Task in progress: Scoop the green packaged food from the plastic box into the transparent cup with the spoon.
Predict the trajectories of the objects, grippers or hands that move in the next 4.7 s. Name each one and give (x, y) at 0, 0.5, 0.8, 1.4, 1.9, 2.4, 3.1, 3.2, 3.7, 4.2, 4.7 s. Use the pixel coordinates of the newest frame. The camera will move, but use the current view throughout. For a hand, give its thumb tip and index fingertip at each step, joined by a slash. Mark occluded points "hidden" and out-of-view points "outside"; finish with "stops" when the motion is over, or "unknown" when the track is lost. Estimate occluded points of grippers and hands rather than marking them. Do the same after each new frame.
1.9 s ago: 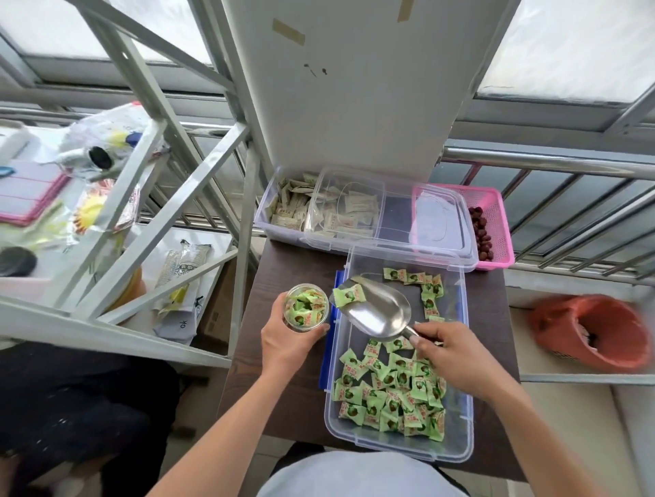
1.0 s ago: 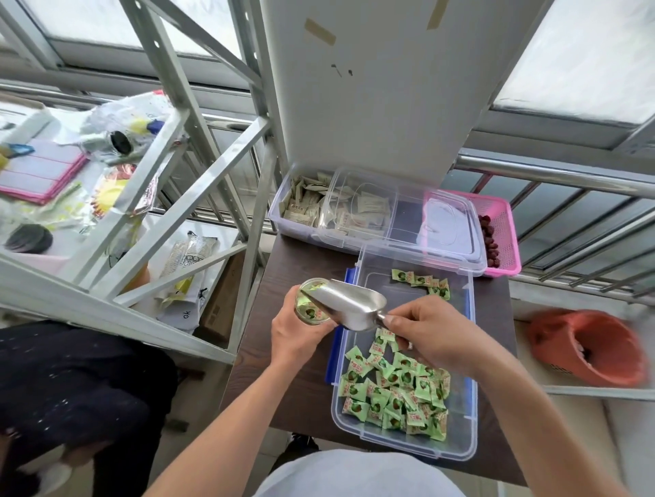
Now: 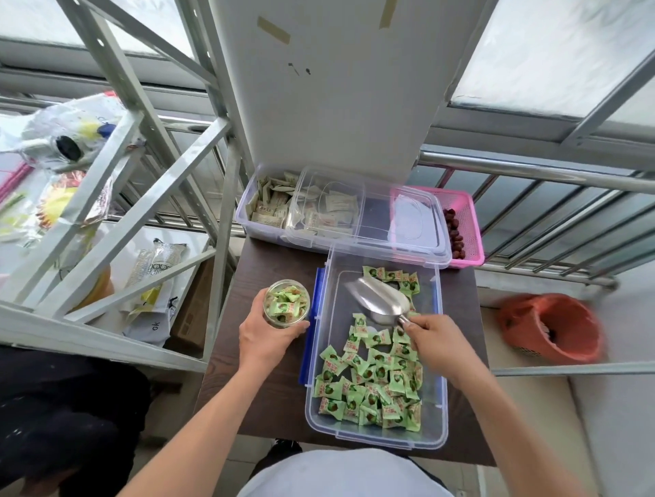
metal scoop: (381, 300) (372, 285) (361, 287) (319, 304) (323, 300) (327, 285) (392, 290) (393, 293) (369, 303) (320, 309) (330, 301)
green food packet: (374, 273) (361, 267) (347, 268) (287, 297) (283, 298) hidden hidden hidden hidden hidden hidden
green food packet: (396, 277) (396, 277) (396, 277) (396, 277) (396, 277) (396, 277) (386, 274) (385, 276) (350, 283) (288, 303) (287, 303)
right hand: (405, 321)/(415, 344) (383, 311)/(378, 319) (377, 313)/(372, 326) (354, 317)/(355, 338) (354, 298)/(361, 316) (363, 298)/(356, 311) (397, 318)/(391, 325) (398, 324)/(393, 328) (396, 339)/(390, 349) (345, 304)/(345, 306) (363, 299)/(357, 303)

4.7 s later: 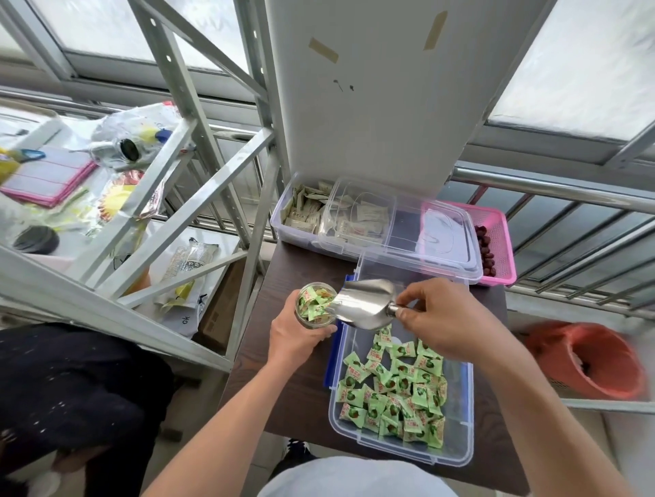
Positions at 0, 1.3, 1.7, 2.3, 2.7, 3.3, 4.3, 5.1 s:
metal scoop: (363, 304) (390, 321) (387, 296) (374, 313) (343, 313) (336, 304) (389, 333) (394, 300)
green food packet: hidden (371, 298) (377, 281) (349, 295) (318, 291) (312, 310) hidden hidden
green food packet: hidden (371, 331) (371, 331) (371, 331) (371, 331) (371, 331) (368, 316) (377, 287)
right hand: (397, 305)/(390, 309) (411, 344)/(403, 352) (402, 325)/(397, 335) (408, 339)/(398, 351) (374, 316)/(381, 345) (370, 306)/(366, 325) (412, 351)/(409, 367) (412, 332)/(405, 341)

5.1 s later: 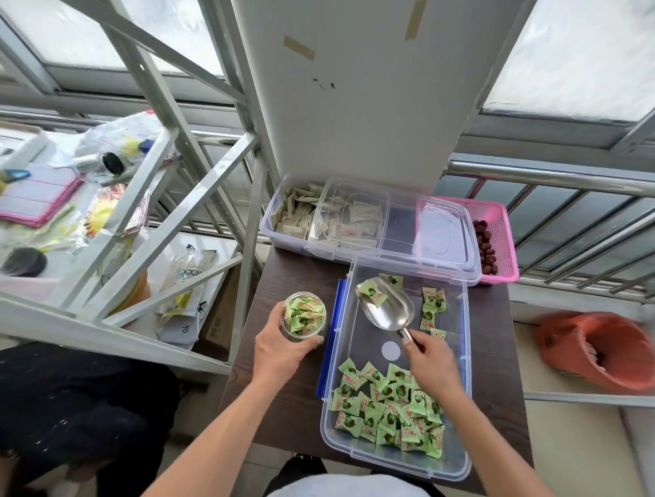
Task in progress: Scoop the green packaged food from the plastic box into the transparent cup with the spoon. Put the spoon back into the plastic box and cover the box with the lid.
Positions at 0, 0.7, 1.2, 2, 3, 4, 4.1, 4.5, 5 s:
metal scoop: (388, 306) (331, 329) (346, 325) (333, 317) (335, 316) (392, 335) stops
green food packet: (372, 292) (299, 314) (299, 311) (301, 309) hidden hidden hidden hidden hidden
left hand: (323, 339)/(292, 303) (317, 338)/(305, 309) (324, 340)/(301, 305) (322, 338)/(305, 309) (325, 340)/(305, 305) (349, 342)/(339, 312) (362, 341)/(357, 316) (394, 295)/(389, 300) (402, 255)/(408, 269)
right hand: (407, 339)/(400, 349) (368, 338)/(361, 355) (385, 336)/(386, 361) (374, 329)/(362, 337) (378, 334)/(368, 338) (388, 375)/(396, 381) (385, 373)/(394, 382) (402, 317)/(415, 322) (417, 297)/(416, 301)

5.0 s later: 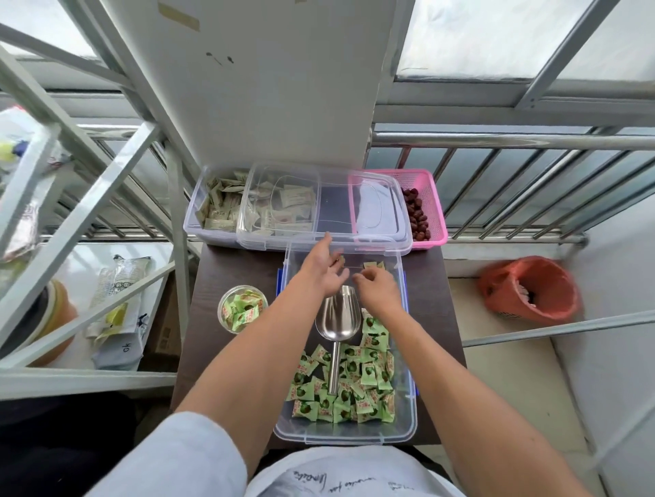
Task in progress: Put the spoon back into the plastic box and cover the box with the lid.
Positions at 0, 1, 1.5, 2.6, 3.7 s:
clear plastic lid: (324, 209) (333, 271) (349, 332) (348, 337) (346, 339)
left hand: (334, 236)/(343, 248) (291, 276)/(287, 266) (287, 315)/(292, 314) (287, 330)/(266, 319) (294, 335)/(275, 332)
right hand: (354, 275)/(355, 279) (401, 249)/(406, 247) (397, 296)/(409, 305) (393, 313)/(417, 311) (392, 318)/(403, 324)

